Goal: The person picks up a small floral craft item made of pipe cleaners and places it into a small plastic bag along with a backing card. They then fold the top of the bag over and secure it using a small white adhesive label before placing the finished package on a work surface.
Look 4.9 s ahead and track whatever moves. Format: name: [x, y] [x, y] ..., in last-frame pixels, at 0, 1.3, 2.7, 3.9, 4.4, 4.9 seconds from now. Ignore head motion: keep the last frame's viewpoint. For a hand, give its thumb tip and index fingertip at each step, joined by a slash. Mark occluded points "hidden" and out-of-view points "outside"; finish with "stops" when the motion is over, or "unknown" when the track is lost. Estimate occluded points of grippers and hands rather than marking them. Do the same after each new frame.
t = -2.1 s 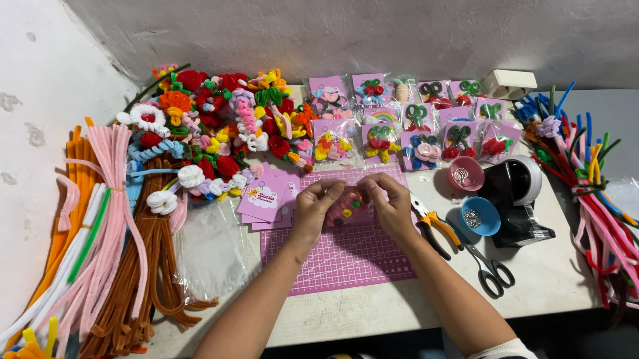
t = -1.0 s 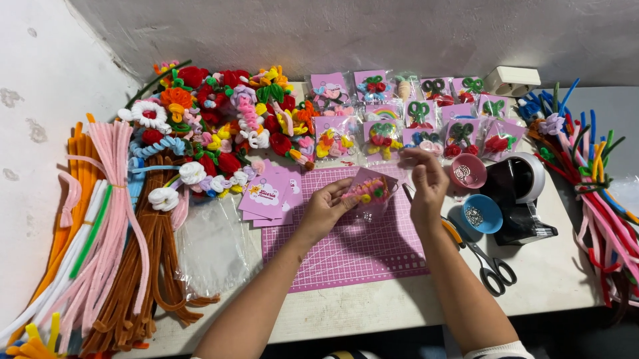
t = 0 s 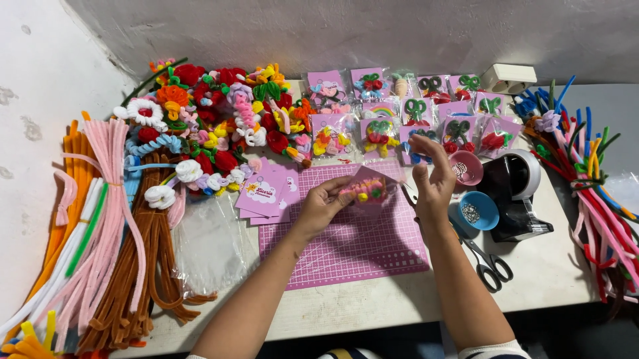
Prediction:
bagged pink floral craft with backing card: [367, 190] [345, 186] stops
left hand: [353, 195]/[352, 176] [333, 173]/[336, 171] [326, 179]/[325, 176] [321, 178]/[318, 172] [323, 174]/[312, 168] [340, 190]/[339, 175]
right hand: [421, 166]/[413, 134] [373, 173]/[363, 172] [370, 177]/[366, 169] [346, 195]/[337, 177] [347, 192]/[340, 177] [346, 193]/[344, 168]

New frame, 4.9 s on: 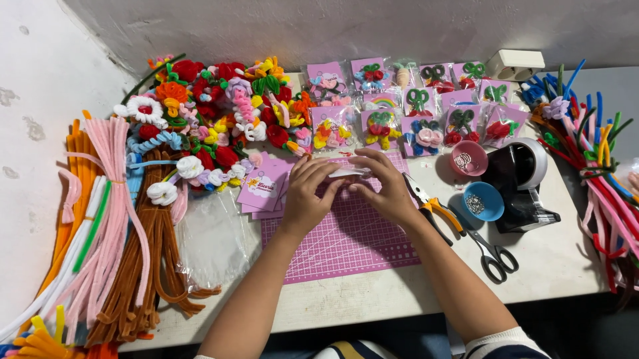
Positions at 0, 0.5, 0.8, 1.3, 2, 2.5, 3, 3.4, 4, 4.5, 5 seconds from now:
bagged pink floral craft with backing card: [345, 175] [344, 178] [345, 179] [346, 186] [346, 187] [361, 173] [349, 172] [339, 168] [343, 173] [341, 179] [343, 180]
left hand: [342, 182]/[340, 167] [337, 175]/[337, 170] [337, 174]/[337, 169] [336, 174]/[337, 173] [322, 164]/[328, 168] [354, 189]/[351, 184] [345, 197]/[337, 165] [333, 176]/[331, 162] [335, 178]/[336, 167] [329, 170]/[343, 168] [329, 173]/[344, 168]
right hand: [347, 186]/[345, 161] [362, 169]/[366, 169] [364, 168]/[363, 164] [361, 174]/[370, 156] [363, 167]/[359, 169] [375, 162]/[374, 163] [342, 195]/[342, 176] [337, 201]/[333, 191] [359, 180]/[352, 179] [508, 164]/[495, 166] [558, 198]/[541, 204]

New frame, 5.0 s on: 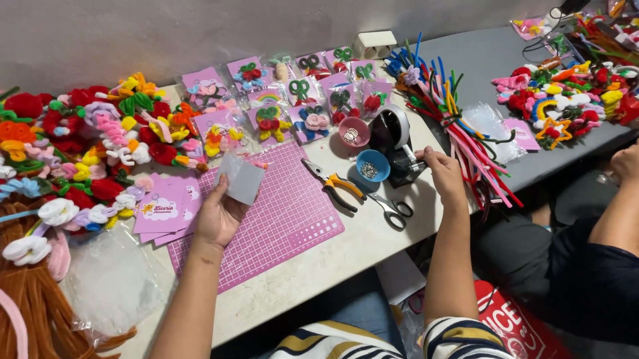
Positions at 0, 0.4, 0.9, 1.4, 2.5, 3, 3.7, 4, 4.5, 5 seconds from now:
piece of clear tape: hidden hidden hidden hidden [412, 178] [416, 176] [425, 181] [402, 167] [250, 178] [252, 180]
left hand: [223, 175]/[239, 167] [223, 174]/[239, 166] [224, 177]/[236, 165] [224, 179]/[235, 166] [230, 181]/[240, 171] [230, 181]/[240, 172] [235, 183]/[237, 174] [234, 183]/[224, 173] [236, 185]/[228, 171] [247, 186]/[239, 170]
right hand: [424, 146]/[415, 155] [418, 150]/[416, 153] [421, 157]/[429, 138] [423, 161]/[434, 143] [422, 169]/[416, 166] [420, 170]/[433, 155] [434, 178]/[447, 168] [406, 167]/[421, 160] [255, 178]/[250, 158] [258, 184]/[253, 156]

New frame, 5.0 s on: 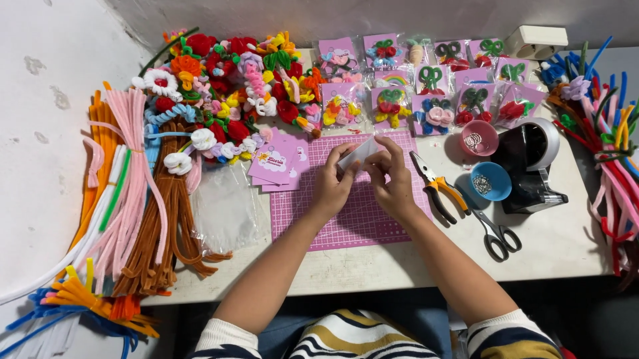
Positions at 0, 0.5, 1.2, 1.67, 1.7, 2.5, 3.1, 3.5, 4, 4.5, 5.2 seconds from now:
bagged pink floral craft with backing card: [360, 156] [357, 155] [359, 154] [350, 150] [349, 150] [352, 149] [446, 78] [435, 52] stops
left hand: [361, 164]/[357, 147] [359, 163]/[356, 146] [358, 163]/[353, 144] [343, 156]/[337, 143] [342, 156]/[335, 144] [354, 169]/[332, 129] [376, 186]/[367, 143] [375, 185]/[371, 149] [373, 184]/[360, 143] [375, 188]/[363, 160] [321, 250]/[321, 227]
right hand: [370, 165]/[378, 137] [367, 162]/[388, 131] [365, 161]/[385, 129] [374, 159]/[381, 132] [374, 159]/[380, 133] [362, 168]/[363, 148] [464, 91]/[478, 82] [450, 62]/[467, 51] [407, 88]/[414, 66] [374, 138]/[363, 130] [365, 140]/[356, 132]

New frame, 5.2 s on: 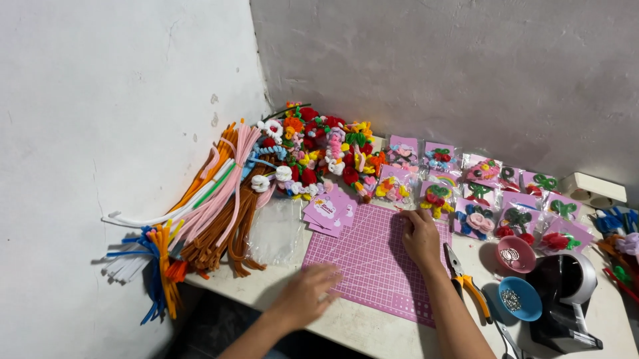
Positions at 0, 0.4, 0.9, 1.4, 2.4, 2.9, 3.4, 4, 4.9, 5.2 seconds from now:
small clear plastic bag: hidden [278, 219] [282, 229] [372, 254] [371, 255] [367, 254] [369, 253] [367, 251] [409, 229] [410, 225]
red and green pipe cleaner craft with blue accent: hidden hidden hidden hidden hidden hidden hidden hidden [376, 232] [389, 282]
pipe cleaner rainbow with white clouds: [272, 177] [272, 177] [272, 177] [272, 177] [272, 177] [272, 177] [272, 177] [289, 208] [292, 223] [292, 223]
left hand: [337, 293]/[345, 275] [291, 242]/[281, 221] [302, 245]/[304, 219] [386, 279]/[377, 246] [278, 168]/[283, 148] [272, 173]/[280, 158] [280, 170]/[272, 154] [318, 149]/[321, 139] [364, 243]/[372, 234] [341, 212]/[337, 191]
right hand: [406, 220]/[400, 212] [405, 222]/[399, 216] [401, 214]/[396, 217] [384, 223]/[380, 227] [387, 220]/[382, 226] [387, 220]/[381, 225] [388, 219]/[382, 224] [388, 220]/[382, 224] [426, 216]/[418, 212] [429, 216]/[422, 215]

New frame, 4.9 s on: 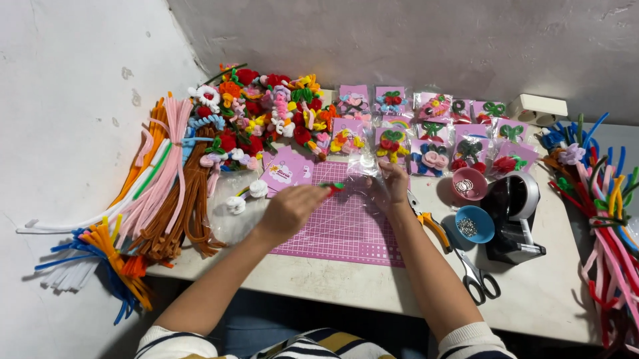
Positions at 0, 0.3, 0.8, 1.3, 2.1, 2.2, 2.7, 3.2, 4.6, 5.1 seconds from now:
small clear plastic bag: [367, 179] [366, 176] [369, 165] [362, 198] [368, 210] [369, 209] [358, 194] [353, 190] [355, 194] [356, 195]
pink printed backing card: [281, 173] [281, 173] [279, 163] [321, 152] [349, 162] [350, 161] [366, 156] [374, 152] [366, 159] [368, 158]
red and green pipe cleaner craft with blue accent: [332, 188] [352, 234] stops
left hand: [321, 202]/[327, 192] [295, 175]/[287, 154] [274, 159]/[273, 138] [320, 150]/[310, 135] [344, 179]/[349, 152] [347, 182]/[343, 148] [341, 172]/[339, 160] [343, 170]/[337, 150] [350, 171]/[344, 172] [349, 172]/[345, 173]
right hand: [381, 164]/[374, 161] [383, 163]/[376, 164] [376, 166]/[372, 166] [364, 170]/[359, 170] [347, 178]/[351, 170] [349, 173]/[353, 171] [372, 162]/[370, 164] [368, 164]/[371, 155] [371, 158]/[368, 153] [376, 160]/[375, 153]

